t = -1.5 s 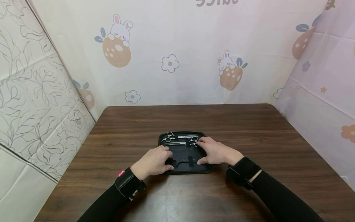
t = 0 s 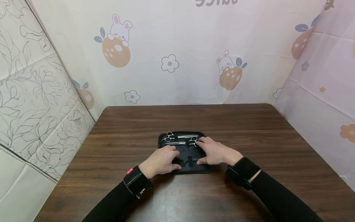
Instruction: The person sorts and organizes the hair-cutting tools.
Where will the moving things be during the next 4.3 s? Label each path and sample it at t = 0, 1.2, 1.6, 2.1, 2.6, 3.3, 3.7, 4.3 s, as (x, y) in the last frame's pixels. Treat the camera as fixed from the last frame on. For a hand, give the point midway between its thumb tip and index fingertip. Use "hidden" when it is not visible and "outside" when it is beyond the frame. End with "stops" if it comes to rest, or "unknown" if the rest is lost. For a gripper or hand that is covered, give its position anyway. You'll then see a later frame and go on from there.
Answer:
left hand: (184, 165) (176, 166) (180, 165) (181, 165) (175, 165) (171, 165) stops

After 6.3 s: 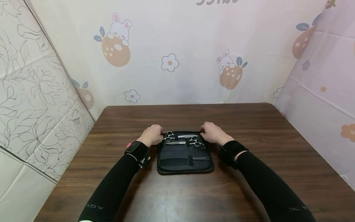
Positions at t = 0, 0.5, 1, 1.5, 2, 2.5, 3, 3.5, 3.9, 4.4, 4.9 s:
black zippered tool case: (185, 152) (185, 152) (185, 152) (185, 152) (184, 146) (184, 141) (185, 137) (185, 141) (185, 143) stops
left hand: (167, 137) (168, 136) (167, 134) (170, 133) (170, 128) (170, 123) (170, 123) (170, 129) (172, 135) (177, 142) (180, 144)
right hand: (206, 133) (206, 133) (206, 131) (205, 131) (205, 126) (206, 123) (208, 123) (209, 129) (208, 135) (207, 141) (205, 143)

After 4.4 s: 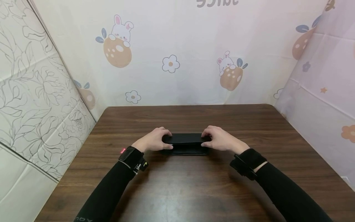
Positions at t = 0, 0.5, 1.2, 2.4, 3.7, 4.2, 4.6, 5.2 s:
right hand: (207, 142) (206, 143) (201, 144) (212, 142) (216, 139) (217, 140) (221, 142) (217, 140)

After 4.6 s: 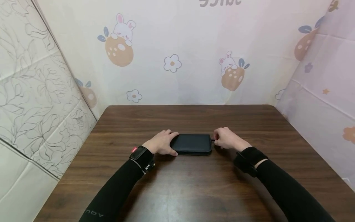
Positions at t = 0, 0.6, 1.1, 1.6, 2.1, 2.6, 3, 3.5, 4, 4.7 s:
right hand: (222, 142) (218, 140) (219, 141) (219, 142) (220, 144) (221, 149) (221, 151) (220, 153) stops

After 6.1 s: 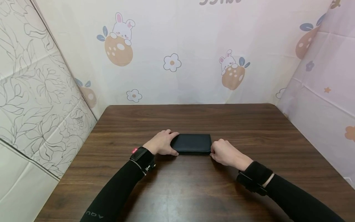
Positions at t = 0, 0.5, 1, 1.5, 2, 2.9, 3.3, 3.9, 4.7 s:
right hand: (218, 157) (216, 158) (211, 160) (209, 161) (207, 161) (204, 161) (199, 160) (197, 159) (192, 160)

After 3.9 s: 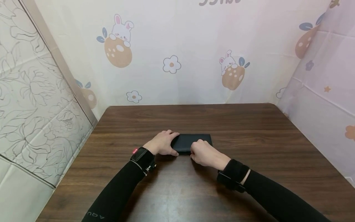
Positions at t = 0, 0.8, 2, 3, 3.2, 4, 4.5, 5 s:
left hand: (184, 144) (185, 145) (186, 153) (192, 159) (191, 160) (188, 160) (187, 160) (184, 160)
right hand: (198, 159) (192, 161) (196, 163) (196, 163) (199, 156) (199, 144) stops

